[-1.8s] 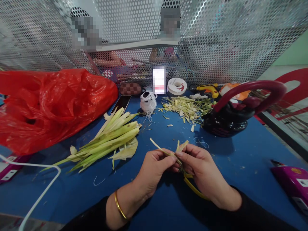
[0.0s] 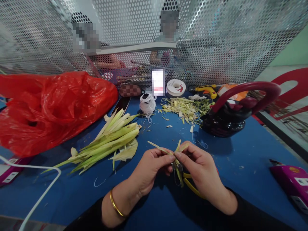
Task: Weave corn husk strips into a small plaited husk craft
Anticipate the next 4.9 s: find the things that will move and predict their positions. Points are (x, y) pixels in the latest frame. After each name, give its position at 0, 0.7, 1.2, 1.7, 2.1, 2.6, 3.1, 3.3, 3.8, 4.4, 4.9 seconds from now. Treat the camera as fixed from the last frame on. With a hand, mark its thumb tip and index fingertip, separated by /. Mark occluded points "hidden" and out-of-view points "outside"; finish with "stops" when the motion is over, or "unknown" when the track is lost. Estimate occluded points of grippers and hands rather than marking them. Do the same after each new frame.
small plaited corn husk craft: (175, 158) (172, 158) (164, 148) (170, 154) (171, 156) (171, 160) (175, 165) (176, 164) (167, 152) (174, 161) (177, 164)
left hand: (177, 156)/(176, 158) (174, 157)/(173, 159) (166, 145)/(164, 144) (171, 151)/(170, 154) (175, 154)/(171, 156) (175, 159)/(174, 159) (175, 166)/(180, 170) (177, 162)/(177, 165) (168, 150)/(169, 152) (178, 164)/(181, 165) (174, 164)/(181, 164)
right hand: (174, 152)/(180, 160) (186, 140)/(180, 136) (170, 160)/(174, 166) (177, 145)/(183, 154) (176, 152)/(176, 158) (181, 155)/(175, 160) (175, 155)/(179, 162) (171, 155)/(179, 161) (174, 156)/(171, 162) (177, 154)/(177, 161) (173, 151)/(179, 160)

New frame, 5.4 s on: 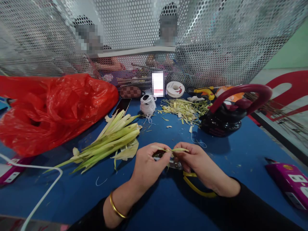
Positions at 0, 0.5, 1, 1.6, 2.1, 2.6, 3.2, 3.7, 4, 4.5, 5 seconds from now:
small plaited corn husk craft: (171, 153) (171, 157) (175, 164) (168, 150) (170, 156) (178, 161) (166, 149) (168, 155) (170, 156) (169, 151) (172, 150)
left hand: (168, 152)/(172, 155) (173, 158)/(175, 158) (175, 162)/(180, 163) (168, 149)/(168, 149) (171, 157)/(173, 157) (175, 162)/(180, 159) (167, 147)/(165, 147) (169, 154)/(171, 154) (173, 154)/(173, 155) (173, 151)/(174, 150) (173, 151)/(172, 150)
right hand: (171, 149)/(175, 157) (179, 155)/(173, 158) (175, 149)/(179, 157) (171, 150)/(176, 157) (179, 154)/(174, 157) (172, 150)/(177, 157) (175, 153)/(177, 162) (175, 156)/(170, 160) (175, 153)/(173, 160) (174, 152)/(176, 156) (173, 147)/(175, 140)

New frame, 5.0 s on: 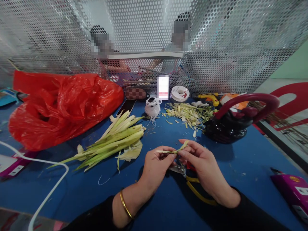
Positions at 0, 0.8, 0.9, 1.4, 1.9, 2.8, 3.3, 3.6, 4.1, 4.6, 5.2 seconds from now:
small plaited corn husk craft: (177, 153) (180, 157) (181, 157) (179, 170) (172, 173) (161, 173) (160, 172) (160, 174) stops
left hand: (178, 154)/(177, 153) (184, 158)/(182, 164) (183, 158)/(183, 163) (182, 163)/(177, 168) (170, 168)/(172, 170) (166, 166)/(162, 172) (166, 167)/(163, 167) (168, 174)/(165, 174) (167, 173)/(162, 172) (167, 171)/(160, 168) (167, 167)/(159, 167)
right hand: (179, 150)/(180, 143) (183, 153)/(186, 157) (184, 153)/(187, 157) (180, 163)/(185, 166) (172, 169)/(178, 171) (162, 164)/(163, 159) (164, 165)/(165, 157) (163, 166)/(161, 160) (166, 167)/(162, 172) (167, 168)/(164, 172) (166, 163)/(167, 170)

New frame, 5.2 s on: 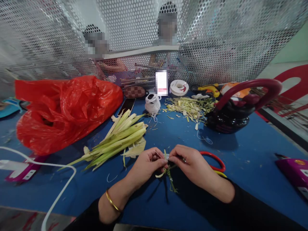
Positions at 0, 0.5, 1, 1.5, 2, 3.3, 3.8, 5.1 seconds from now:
left hand: (171, 160)/(164, 161) (170, 159)/(163, 160) (169, 157)/(163, 159) (170, 165)/(164, 163) (169, 163)/(163, 158) (163, 162)/(167, 162) (162, 166)/(167, 165) (159, 161)/(162, 167)
right hand: (170, 156)/(172, 163) (168, 159)/(165, 163) (171, 159)/(168, 165) (171, 160)/(166, 159) (168, 166)/(165, 162) (172, 160)/(167, 162) (176, 165)/(172, 169) (171, 153)/(171, 157)

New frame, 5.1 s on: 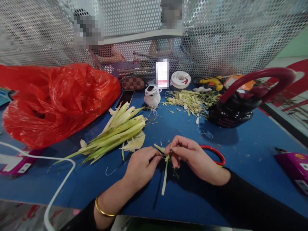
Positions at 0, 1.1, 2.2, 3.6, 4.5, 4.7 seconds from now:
small plaited corn husk craft: (168, 158) (165, 158) (165, 159) (162, 160) (165, 162) (165, 163)
left hand: (159, 155)/(161, 161) (161, 152)/(163, 159) (164, 156)/(167, 159) (165, 158)/(161, 158) (161, 156)/(166, 155) (160, 154)/(165, 155)
right hand: (171, 147)/(171, 152) (168, 150)/(172, 153) (168, 152)/(167, 155) (168, 156)/(169, 162) (167, 155)/(163, 150) (166, 154)/(163, 150)

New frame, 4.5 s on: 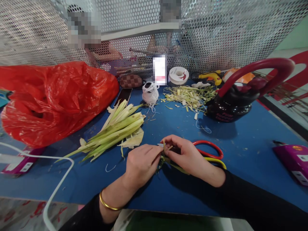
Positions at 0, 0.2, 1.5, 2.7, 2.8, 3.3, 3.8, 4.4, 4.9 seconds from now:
small plaited corn husk craft: (164, 158) (164, 158) (162, 157) (162, 151) (163, 151) (160, 145) (163, 150) (165, 148) (177, 144)
left hand: (159, 152)/(164, 151) (158, 150)/(163, 150) (157, 149)/(161, 151) (157, 148)/(158, 154) (156, 148)/(157, 155) (153, 145)/(155, 152) (156, 142)/(155, 150) (154, 138)/(156, 141) (168, 132)/(172, 140)
right hand: (165, 151)/(161, 146) (164, 150)/(161, 146) (165, 148)/(165, 153) (172, 141)/(172, 146) (173, 140)/(173, 146) (172, 137)/(173, 142) (168, 141)/(171, 146) (171, 137)/(175, 143) (186, 130)/(188, 138)

